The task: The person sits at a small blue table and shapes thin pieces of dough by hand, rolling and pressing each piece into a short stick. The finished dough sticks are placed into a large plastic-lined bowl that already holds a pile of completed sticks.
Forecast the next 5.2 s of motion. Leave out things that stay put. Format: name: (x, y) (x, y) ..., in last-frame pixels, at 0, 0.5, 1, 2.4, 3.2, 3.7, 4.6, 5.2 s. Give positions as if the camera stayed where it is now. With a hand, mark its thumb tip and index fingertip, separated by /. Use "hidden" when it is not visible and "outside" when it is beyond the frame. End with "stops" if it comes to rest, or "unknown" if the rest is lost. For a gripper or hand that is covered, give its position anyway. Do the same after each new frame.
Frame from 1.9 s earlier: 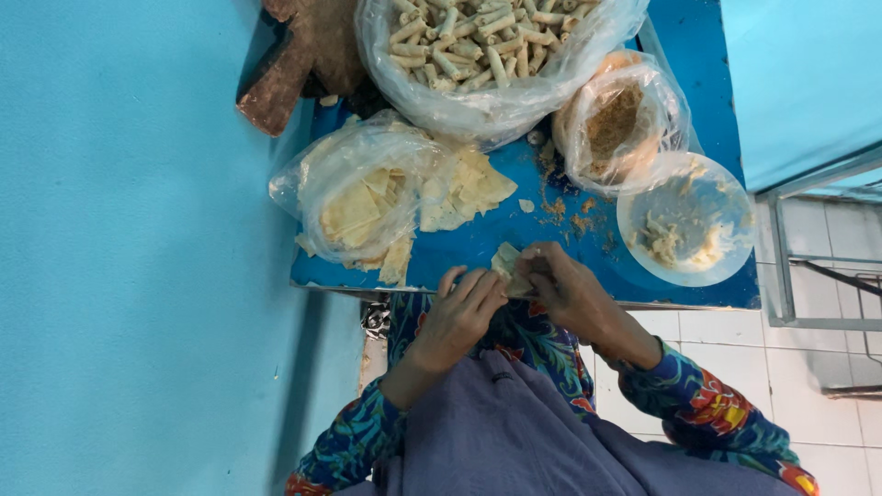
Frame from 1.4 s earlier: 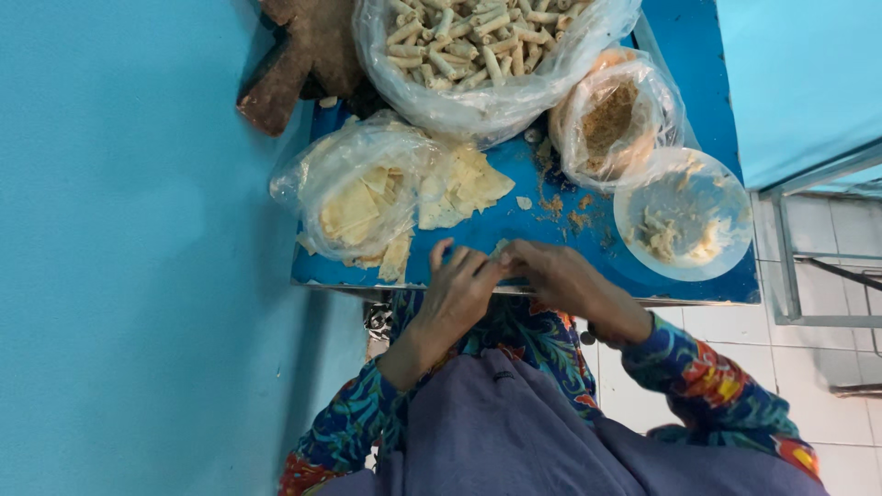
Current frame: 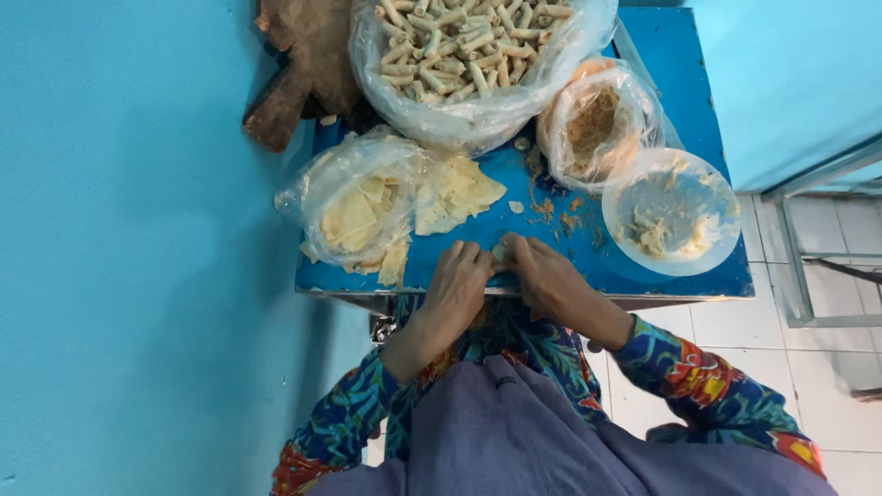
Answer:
left hand: (488, 270)/(487, 264) (487, 287)/(484, 256) (488, 290)/(469, 243) (485, 301)/(485, 275) (478, 303)/(488, 282) (479, 306)/(489, 284) (485, 299)/(495, 280) (486, 300)/(495, 280)
right hand: (522, 274)/(504, 242) (522, 288)/(505, 253) (495, 267)/(490, 210) (534, 289)/(518, 258) (683, 320)/(655, 256) (664, 304)/(656, 272) (540, 255)/(512, 236) (532, 253)/(514, 236)

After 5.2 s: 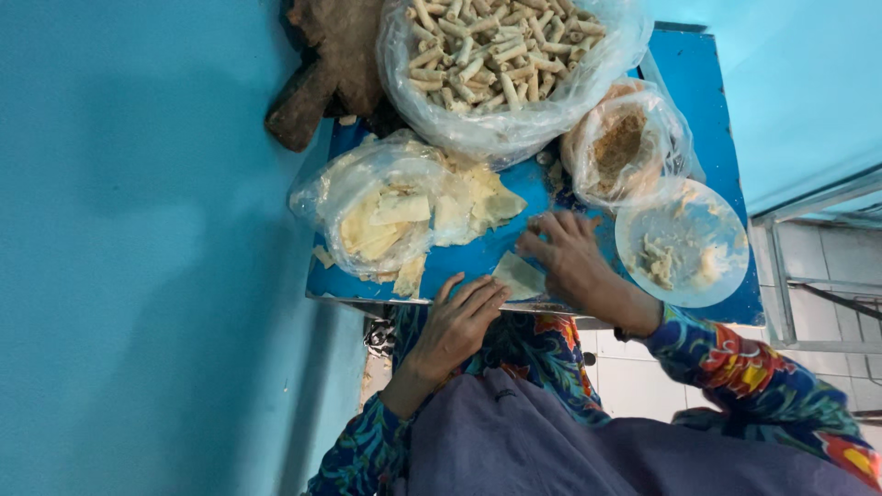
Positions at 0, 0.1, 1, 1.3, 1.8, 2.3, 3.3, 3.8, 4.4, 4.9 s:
left hand: (494, 312)/(506, 292) (494, 310)/(506, 290) (495, 311)/(501, 293) (489, 300)/(485, 284) (492, 291)/(481, 286) (497, 291)/(489, 289) (496, 306)/(509, 291) (499, 298)/(508, 282) (504, 279)/(492, 273) (495, 287)/(498, 279)
right hand: (542, 266)/(524, 248) (526, 276)/(508, 253) (601, 160)/(603, 136) (596, 159)/(596, 119) (514, 288)/(517, 266) (542, 284)/(547, 259) (543, 299)/(529, 265) (522, 284)/(518, 244) stops

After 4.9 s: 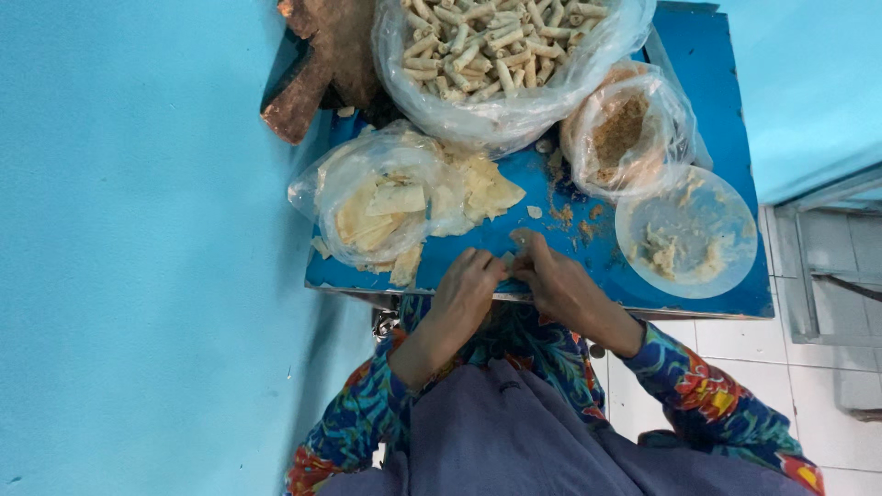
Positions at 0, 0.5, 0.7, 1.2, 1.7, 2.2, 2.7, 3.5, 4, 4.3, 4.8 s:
thin pale dough wrapper: (509, 263) (505, 255) (507, 250) (542, 81) hidden hidden hidden hidden hidden hidden hidden
thin pale dough wrapper: (397, 200) (397, 200) (397, 200) (442, 226) (483, 250) (509, 261) (510, 267) (514, 264) (505, 263) (511, 267) (512, 265)
left hand: (497, 277)/(501, 269) (508, 271)/(494, 233) (510, 284)/(493, 240) (410, 205)/(409, 197) (472, 230)/(478, 226) (500, 302)/(500, 279) (501, 302)/(502, 284) (480, 282)/(480, 274) (486, 281)/(477, 277) (492, 277)/(486, 275) (512, 300)/(506, 280)
right hand: (522, 274)/(517, 238) (527, 278)/(517, 237) (513, 269)/(510, 211) (530, 107)/(558, 36) (499, 251)/(517, 180) (537, 272)/(505, 236) (546, 256)/(536, 237) (602, 122)/(622, 94) (524, 288)/(509, 267) (539, 265)/(543, 249) (541, 267)/(536, 242)

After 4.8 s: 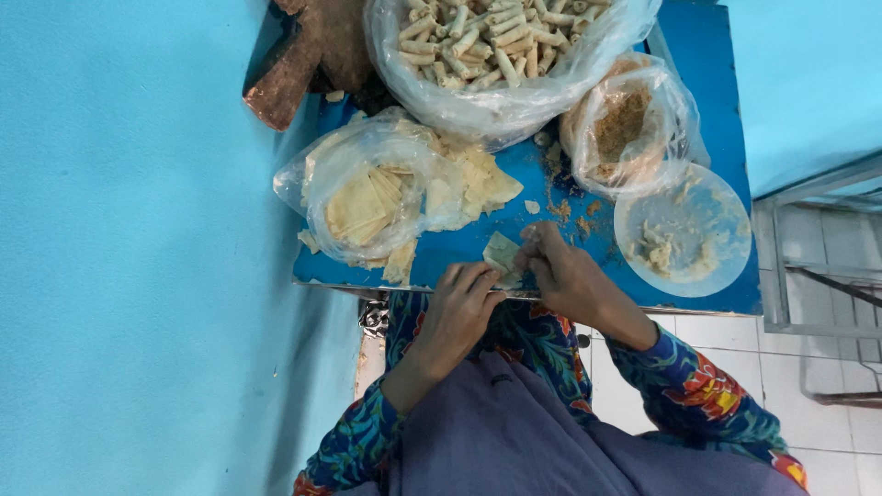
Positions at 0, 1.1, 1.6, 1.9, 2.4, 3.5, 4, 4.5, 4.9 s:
thin pale dough wrapper: (504, 259) (498, 248) (496, 243) (493, 249) (487, 237) hidden hidden hidden hidden
small stack of dough wrappers: hidden hidden hidden hidden hidden (451, 214) (490, 251) (484, 252) (483, 255)
left hand: (503, 294)/(498, 274) (489, 260)/(490, 260) (479, 274)/(487, 256) (481, 281)/(486, 256) (485, 253)/(475, 225) (415, 202)/(428, 196) (456, 250)/(474, 220) (451, 257)/(466, 229) (491, 266)/(472, 226)
right hand: (534, 262)/(530, 236) (508, 260)/(503, 224) (517, 267)/(505, 231) (517, 269)/(506, 234) (501, 251)/(491, 202) (467, 237)/(482, 161) (509, 276)/(524, 203) (494, 280)/(507, 223) (509, 267)/(517, 208)

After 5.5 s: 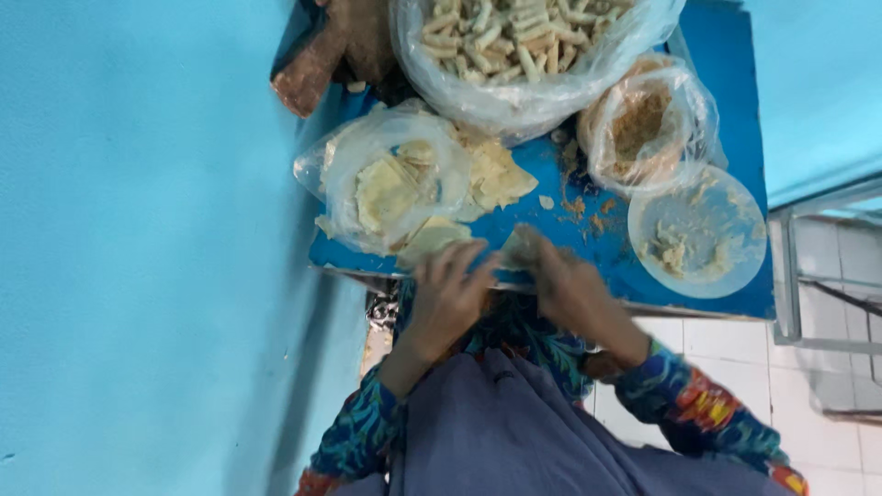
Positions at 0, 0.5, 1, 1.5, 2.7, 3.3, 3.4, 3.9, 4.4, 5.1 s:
left hand: (486, 275)/(489, 251) (495, 289)/(496, 281) (493, 284)/(492, 276) (493, 279)/(493, 270) (516, 289)/(510, 272) (509, 292)/(511, 269) (512, 292)/(513, 273) (502, 288)/(510, 271) (501, 286)/(510, 265) (506, 262)/(501, 260)
right hand: (531, 274)/(516, 228) (537, 255)/(498, 231) (634, 164)/(623, 139) (610, 142)/(618, 97) (550, 260)/(551, 233) (546, 290)/(535, 259) (544, 285)/(535, 255) (531, 294)/(533, 263) (533, 279)/(525, 237) (524, 266)/(521, 227)

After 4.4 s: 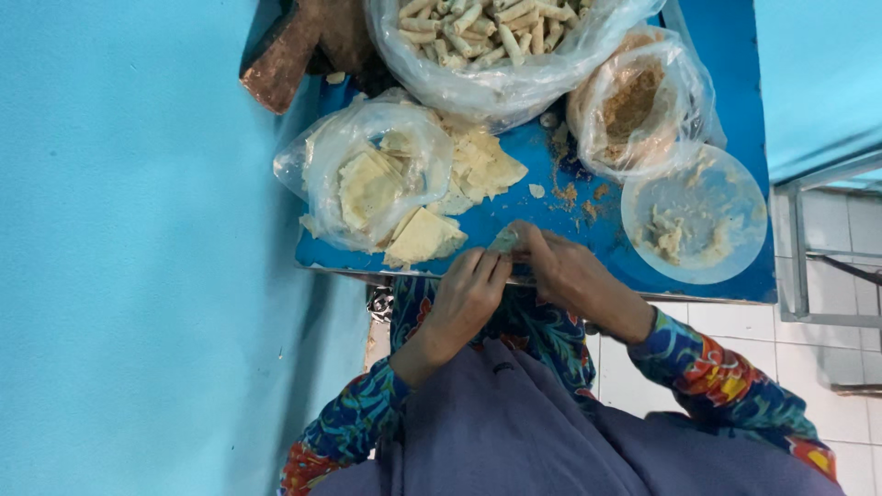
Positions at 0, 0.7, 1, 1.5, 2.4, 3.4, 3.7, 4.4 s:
small stack of dough wrappers: (423, 237) (423, 237) (423, 237) (423, 237) (423, 237) (422, 223) (439, 225) (432, 227)
thin pale dough wrapper: hidden hidden hidden hidden hidden (442, 212) (499, 183) (516, 245)
left hand: (495, 276)/(504, 254) (501, 251)/(496, 249) (491, 262)/(495, 250) (491, 268)/(492, 243) (421, 264)/(417, 241) (437, 266)/(435, 243) (446, 266)/(435, 237) (497, 282)/(497, 262)
right hand: (528, 267)/(518, 224) (519, 255)/(514, 214) (527, 256)/(516, 225) (532, 264)/(518, 230) (519, 148)/(505, 121) (446, 227)/(454, 198) (525, 178)/(542, 154) (546, 240)/(504, 215)

